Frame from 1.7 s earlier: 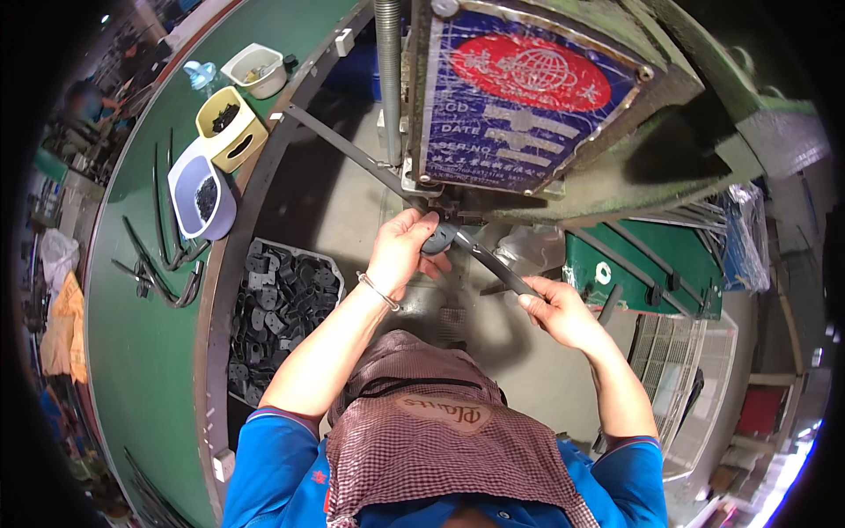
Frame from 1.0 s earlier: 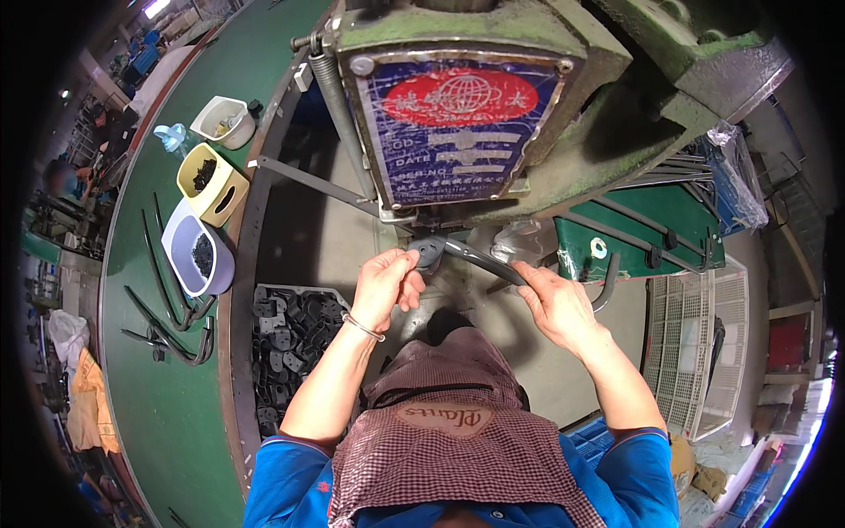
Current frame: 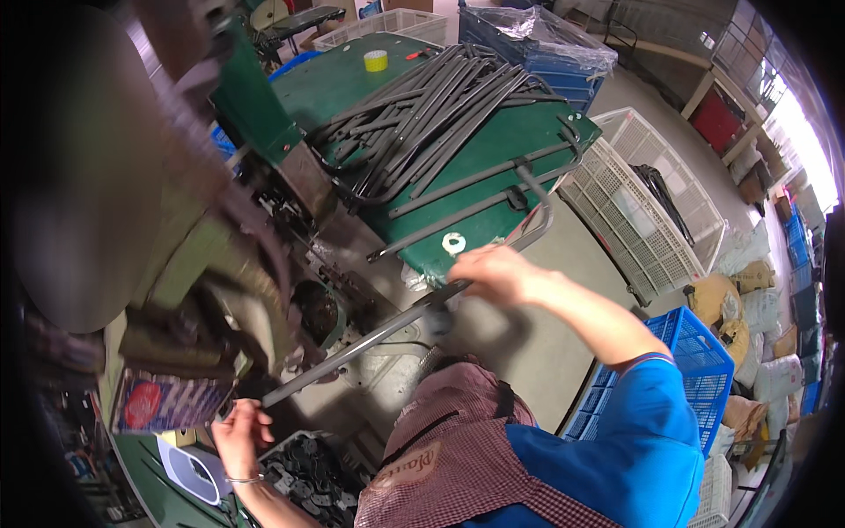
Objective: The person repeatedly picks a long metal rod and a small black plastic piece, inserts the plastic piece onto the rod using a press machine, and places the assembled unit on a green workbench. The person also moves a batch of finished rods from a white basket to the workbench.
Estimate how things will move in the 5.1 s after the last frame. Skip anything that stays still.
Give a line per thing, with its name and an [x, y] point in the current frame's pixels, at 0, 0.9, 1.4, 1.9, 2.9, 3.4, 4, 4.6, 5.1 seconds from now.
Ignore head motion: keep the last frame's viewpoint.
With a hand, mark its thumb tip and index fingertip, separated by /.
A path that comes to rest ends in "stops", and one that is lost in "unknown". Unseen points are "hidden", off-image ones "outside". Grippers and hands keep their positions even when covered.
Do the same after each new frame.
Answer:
long bent gray metal rod: [403, 318] [477, 184] stops
small black plastic bracket: [438, 318] [523, 164] stops
long bent gray metal rod: hidden [467, 137] [469, 117] [452, 257] [417, 364] [392, 394] [379, 395] [345, 404] [309, 402]
small black plastic bracket: hidden hidden hidden hidden hidden [303, 473] [276, 463] [259, 451] [320, 414]
left hand: [244, 401]/[256, 406] [230, 336]/[228, 332] [225, 342]/[224, 342] [282, 382]/[287, 380] [320, 468]/[311, 465] [312, 473]/[294, 472] [278, 467]/[260, 450] [239, 449]/[249, 439] [297, 419]/[310, 399]
right hand: [467, 295]/[454, 282] [490, 116]/[486, 113] [511, 88]/[505, 82] [491, 200]/[479, 196] [465, 313]/[454, 302] [458, 376]/[445, 361] [463, 372]/[443, 364] [421, 382]/[398, 370] [398, 378]/[371, 361]

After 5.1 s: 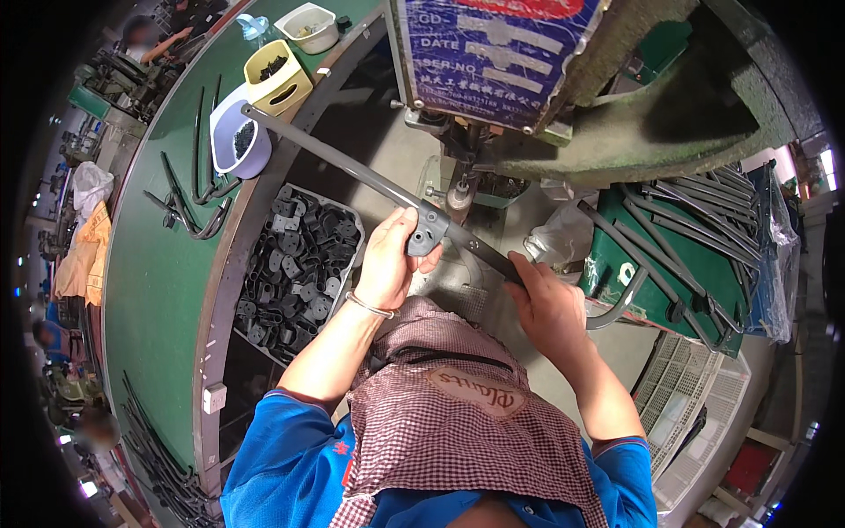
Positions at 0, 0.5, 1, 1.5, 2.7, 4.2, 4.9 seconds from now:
long bent gray metal rod: [422, 211] [442, 173] [458, 183] [461, 176] [498, 227] [681, 265] hidden
small black plastic bracket: [426, 231] [453, 197] [461, 203] [461, 200] [503, 248] [714, 288] hidden
long bent gray metal rod: hidden hidden hidden hidden hidden [696, 230] [634, 260]
left hand: [407, 210]/[435, 212] [440, 173]/[453, 190] [454, 171]/[463, 190] [442, 190]/[444, 192] [419, 190]/[417, 194] [388, 111]/[387, 119] [465, 170]/[464, 171]
right hand: [510, 291]/[514, 257] [528, 265]/[536, 230] [526, 263]/[532, 239] [524, 265]/[534, 240] [548, 272]/[554, 262] [752, 249]/[754, 237] [704, 247]/[699, 232]

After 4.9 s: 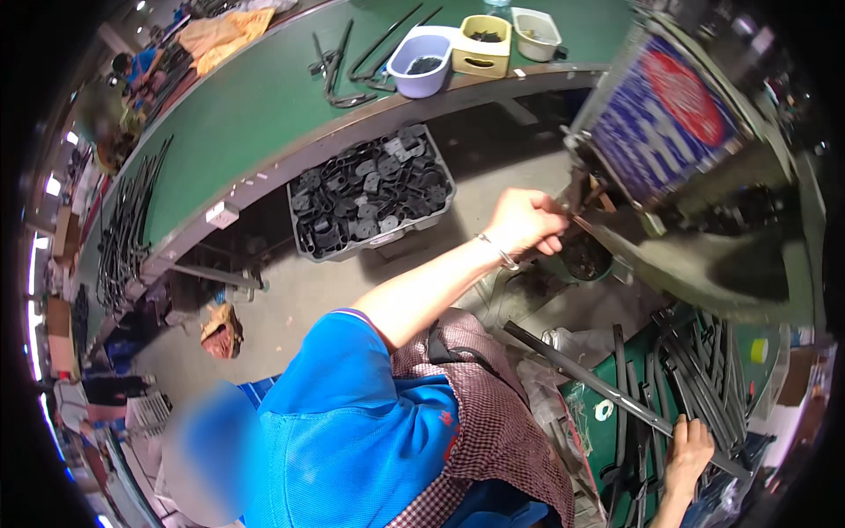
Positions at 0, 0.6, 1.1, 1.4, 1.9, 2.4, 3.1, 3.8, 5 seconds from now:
long bent gray metal rod: [621, 400] [492, 322] [450, 293] [450, 279] [472, 297] [485, 268] [516, 227] [560, 223] [557, 224]
small black plastic bracket: hidden hidden [371, 207] [381, 170] [427, 178] [447, 154] [497, 244] [536, 241] [537, 240]
left hand: [563, 221]/[562, 222] [386, 218]/[375, 212] [374, 211]/[366, 195] [386, 172]/[385, 151] [426, 160]/[447, 166] [459, 127]/[468, 145] [512, 214]/[523, 238] [555, 209]/[556, 223] [531, 225]/[525, 232]
right hand: [679, 434]/[685, 419] [554, 415]/[567, 407] [481, 388]/[490, 383] [483, 382]/[493, 366] [490, 412]/[504, 391] [488, 388]/[502, 362] [523, 332]/[536, 309] [552, 318]/[569, 301] [554, 319]/[571, 307]

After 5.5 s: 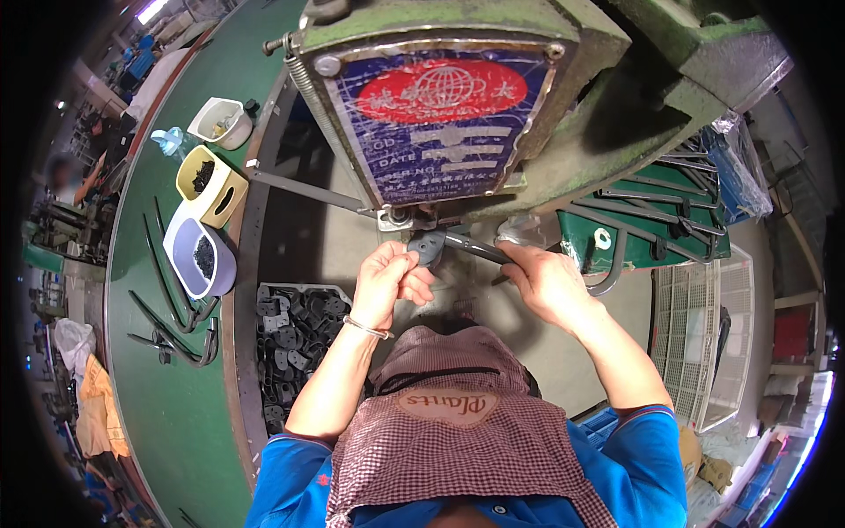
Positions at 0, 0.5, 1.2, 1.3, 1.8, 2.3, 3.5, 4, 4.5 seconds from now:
long bent gray metal rod: [425, 232] [513, 250] [666, 214] [662, 212] [643, 214] [643, 214] hidden hidden hidden
small black plastic bracket: [425, 248] [500, 271] [676, 234] [670, 232] [671, 239] hidden hidden hidden hidden
long bent gray metal rod: hidden [630, 186] [630, 186] [630, 186] [617, 189] [648, 159] [538, 292] [496, 298] [466, 307]
left hand: [412, 254]/[413, 259] [407, 278]/[410, 284] [355, 153]/[355, 148] [351, 154]/[350, 149] [359, 149]/[358, 144] [368, 145]/[359, 144] [400, 280]/[394, 275] [324, 321]/[301, 322] [310, 331]/[300, 318]
right hand: [509, 271]/[505, 248] [552, 273]/[557, 256] [695, 232]/[689, 220] [695, 224]/[683, 215] [653, 185]/[652, 182] [686, 155]/[702, 161] [603, 322]/[588, 318] [543, 342]/[528, 333] [524, 351]/[511, 327]

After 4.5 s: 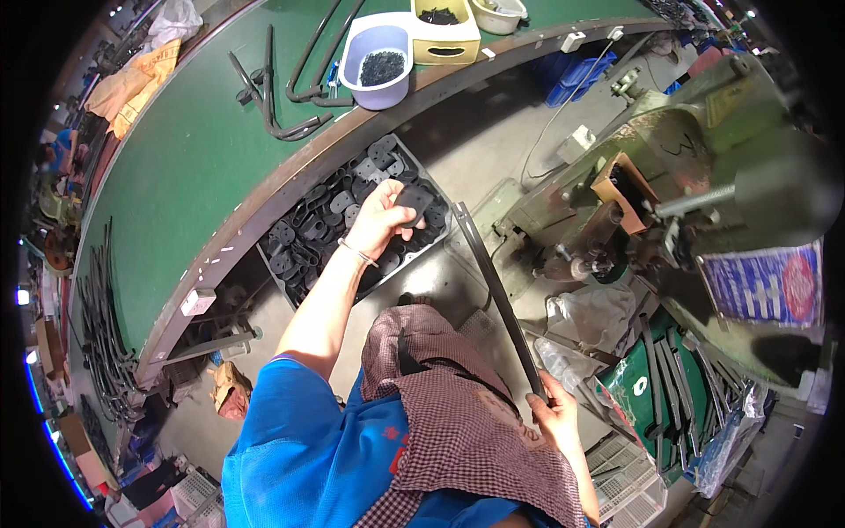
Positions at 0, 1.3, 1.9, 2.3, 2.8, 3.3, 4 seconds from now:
long bent gray metal rod: [511, 323] [504, 270] [519, 271] [525, 256] [552, 254] [571, 257] [582, 254]
small black plastic bracket: [413, 203] [492, 247] [515, 269] [534, 278] [562, 275] [573, 265] [578, 265]
left hand: [412, 215]/[413, 195] [515, 224]/[511, 227] [527, 245]/[529, 264] [543, 262]/[545, 277] [575, 252]/[573, 266] [585, 243]/[583, 248] [573, 257]/[577, 254]
right hand: [527, 400]/[537, 374] [530, 364]/[548, 331] [561, 379]/[561, 357] [565, 370]/[567, 350] [581, 367]/[575, 353] [599, 352]/[586, 342] [602, 351]/[617, 333]

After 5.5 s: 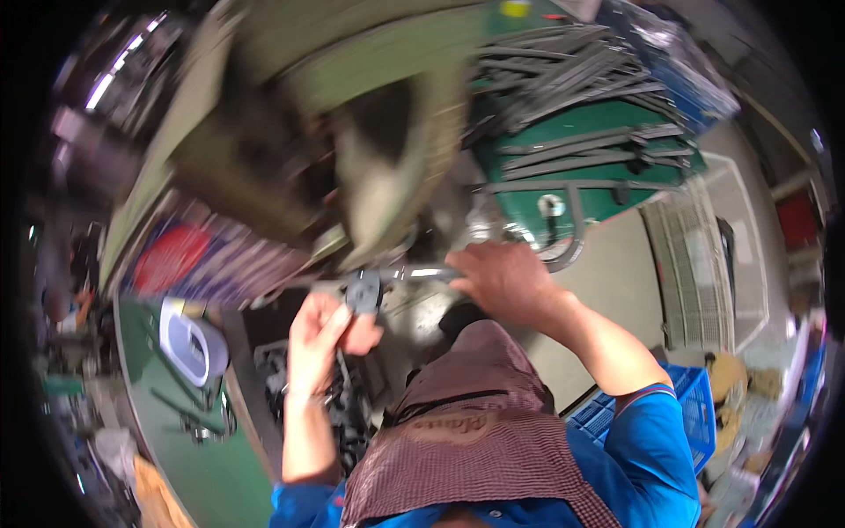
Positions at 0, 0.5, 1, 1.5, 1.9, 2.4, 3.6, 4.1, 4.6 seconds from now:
long bent gray metal rod: [403, 275] [565, 190] [596, 160] [596, 160] [596, 160] [596, 160] hidden hidden hidden
small black plastic bracket: [364, 292] [606, 189] [635, 158] [635, 158] [635, 158] [635, 158] hidden hidden hidden
long bent gray metal rod: hidden hidden [577, 100] [590, 95] [591, 118] [583, 221] [514, 266] [515, 274] [509, 287]
left hand: [345, 308]/[338, 312] [285, 216]/[281, 210] [281, 222]/[278, 217] [281, 212]/[279, 206] [280, 199]/[275, 199] [295, 226]/[290, 224] [308, 214]/[304, 211] [296, 227]/[293, 225] [325, 278]/[330, 282]
right hand: [457, 286]/[460, 265] [645, 176]/[641, 161] [627, 100]/[615, 93] [634, 83]/[631, 80] [673, 104]/[670, 96] [662, 184]/[656, 168] [593, 250]/[592, 237] [580, 258]/[578, 246] [573, 266]/[567, 253]

